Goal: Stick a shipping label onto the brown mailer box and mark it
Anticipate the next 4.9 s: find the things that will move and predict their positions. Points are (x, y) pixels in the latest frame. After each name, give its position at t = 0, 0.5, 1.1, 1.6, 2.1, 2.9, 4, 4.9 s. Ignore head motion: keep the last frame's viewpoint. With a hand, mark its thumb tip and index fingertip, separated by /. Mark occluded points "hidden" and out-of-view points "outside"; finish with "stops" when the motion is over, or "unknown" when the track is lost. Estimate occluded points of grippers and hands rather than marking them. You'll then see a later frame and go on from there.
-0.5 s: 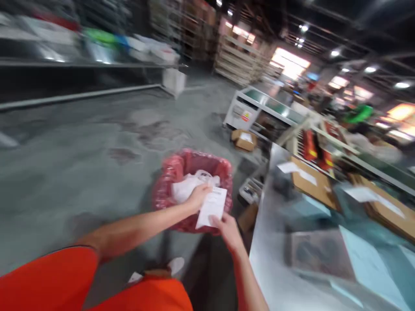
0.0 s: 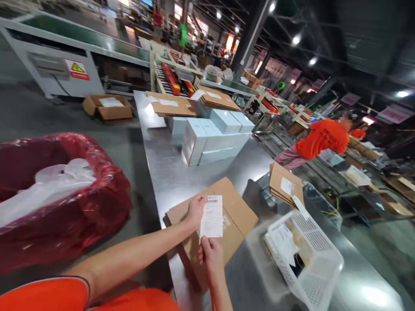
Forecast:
white shipping label: (211, 216) (219, 228) (217, 229) (217, 229) (215, 211) (227, 201) stops
white pen with black tip: hidden hidden hidden hidden hidden (252, 200) (244, 216) (247, 217)
left hand: (210, 194)/(206, 199) (220, 210)/(218, 213) (223, 210)/(213, 213) (221, 210)/(215, 214) (211, 198)/(213, 193) (222, 200)/(223, 188) (230, 209)/(223, 189) (230, 209)/(223, 189)

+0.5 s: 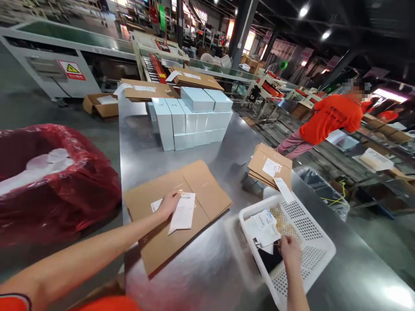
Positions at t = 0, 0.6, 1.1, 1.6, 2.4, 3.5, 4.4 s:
white shipping label: (183, 212) (181, 213) (182, 213) (184, 195) (200, 186) stops
white pen with black tip: hidden hidden hidden hidden (223, 183) (215, 201) (217, 201)
left hand: (185, 194)/(183, 197) (188, 194)/(181, 198) (187, 194)/(183, 199) (179, 183)/(183, 177) (194, 185)/(197, 173) (201, 193)/(198, 174) (201, 193)/(198, 174)
right hand: (277, 228)/(276, 236) (262, 230)/(259, 230) (272, 235)/(273, 236) unknown

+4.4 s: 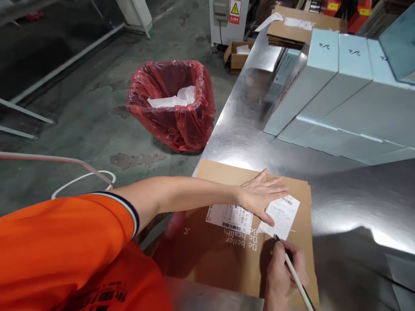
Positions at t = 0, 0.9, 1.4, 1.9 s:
white shipping label: (280, 216) (280, 215) (278, 213) (266, 309)
white pen with black tip: (294, 273) (309, 290) (320, 302) hidden
left hand: (275, 227)/(288, 193) (275, 227)/(288, 192) (272, 222)/(289, 191) outside/(329, 280)

